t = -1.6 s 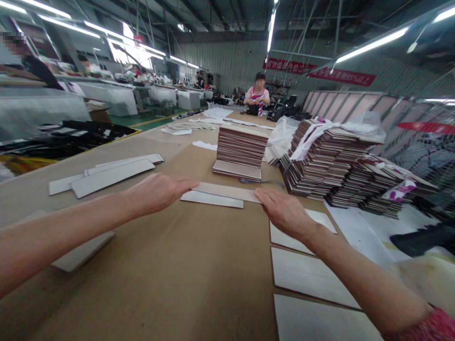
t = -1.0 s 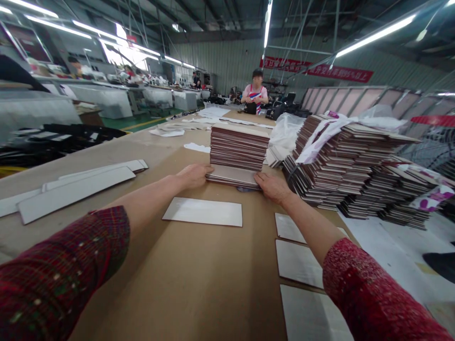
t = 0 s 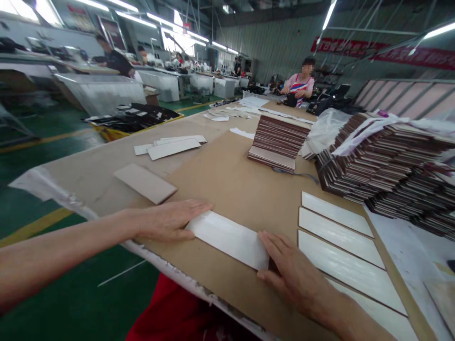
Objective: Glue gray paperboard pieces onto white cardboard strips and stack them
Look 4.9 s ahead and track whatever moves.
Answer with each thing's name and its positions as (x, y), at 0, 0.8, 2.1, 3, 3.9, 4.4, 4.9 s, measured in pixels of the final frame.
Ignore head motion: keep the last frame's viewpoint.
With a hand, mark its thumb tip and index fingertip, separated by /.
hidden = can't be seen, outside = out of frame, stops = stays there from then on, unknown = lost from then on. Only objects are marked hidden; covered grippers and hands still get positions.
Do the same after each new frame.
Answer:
white cardboard strip: (229, 238) (221, 258) (221, 258) (224, 257) (218, 250) (216, 249) (221, 250)
gray paperboard piece: (144, 182) (144, 185) (254, 203) (220, 253) (216, 249) (216, 250) (222, 252)
left hand: (193, 235)/(213, 207) (138, 195)/(165, 182) (192, 232)/(208, 190) (183, 248)/(195, 217) (182, 247)/(196, 223) (182, 247)/(197, 225) (200, 288)/(216, 246)
right hand: (264, 269)/(257, 235) (289, 310)/(265, 280) (283, 249)/(282, 220) (262, 278)/(253, 252) (259, 284)/(251, 255) (256, 288)/(252, 258) (224, 305)/(231, 256)

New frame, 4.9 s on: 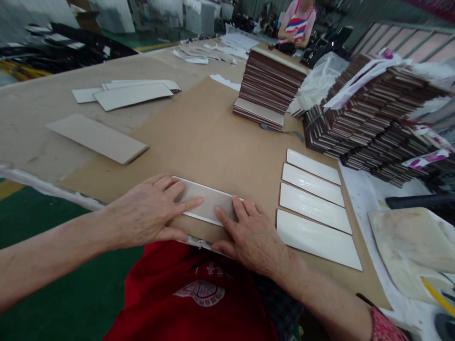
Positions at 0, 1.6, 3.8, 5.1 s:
white cardboard strip: (208, 204) (264, 110) hidden hidden
gray paperboard piece: (208, 203) (264, 107) (261, 110) (261, 110)
gray paperboard piece: (97, 138) (97, 138) (166, 150) (387, 223)
right hand: (214, 245)/(219, 207) (293, 125)/(285, 120) (307, 245)/(301, 218) (404, 297)/(423, 273)

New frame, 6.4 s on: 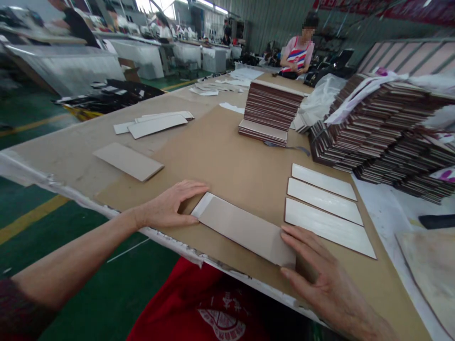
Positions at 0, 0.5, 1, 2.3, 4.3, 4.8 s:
gray paperboard piece: (246, 229) (239, 226) (236, 225) (236, 226) (240, 226) (234, 224)
left hand: (199, 219)/(212, 189) (199, 221)/(211, 190) (199, 217)/(212, 191) (198, 225)/(212, 192) (210, 252)/(221, 211) (200, 242)/(211, 213)
right hand: (288, 263)/(281, 234) (275, 254)/(269, 228) (272, 253)/(265, 228) (274, 255)/(264, 230) (252, 266)/(255, 236) (295, 257)/(294, 236)

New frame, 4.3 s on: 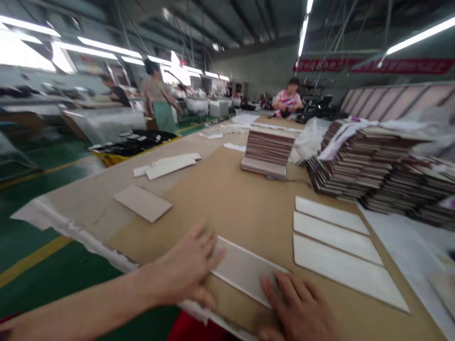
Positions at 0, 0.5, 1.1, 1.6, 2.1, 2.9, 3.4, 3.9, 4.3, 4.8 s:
white cardboard strip: (245, 272) (239, 269) (240, 270) (246, 272) (242, 270) (240, 268) (240, 269) (243, 270) (244, 276) (253, 238)
gray paperboard piece: (245, 271) (239, 268) (240, 269) (246, 271) (242, 270) (240, 268) (240, 269) (243, 270) (244, 275) (253, 236)
left hand: (214, 307)/(225, 253) (203, 293)/(215, 255) (202, 291)/(213, 255) (242, 296)/(253, 258) (258, 307)/(269, 265) (259, 308)/(269, 265) (259, 309)/(270, 266) (262, 308)/(272, 273) (205, 304)/(227, 256) unknown
right hand: (262, 327)/(263, 283) (308, 311)/(304, 282) (307, 313)/(295, 291) (303, 315)/(297, 287) (296, 317)/(287, 287) (292, 320)/(289, 302) (291, 314)/(288, 297) (274, 323)/(273, 281) outside/(271, 282) unknown

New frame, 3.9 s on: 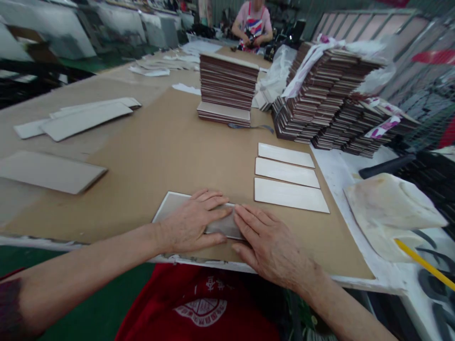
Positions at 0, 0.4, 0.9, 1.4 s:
white cardboard strip: (206, 216) (208, 221) (214, 186) (220, 153)
gray paperboard piece: (206, 216) (208, 220) (214, 185) (220, 151)
left hand: (225, 240)/(234, 212) (170, 252)/(187, 208) unknown
right hand: (235, 247)/(235, 218) (233, 261)/(233, 219) unknown

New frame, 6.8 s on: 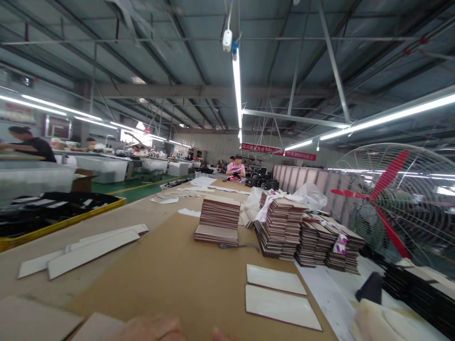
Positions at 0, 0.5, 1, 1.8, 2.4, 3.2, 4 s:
gray paperboard piece: hidden hidden (218, 331) outside (196, 314) outside (198, 311)

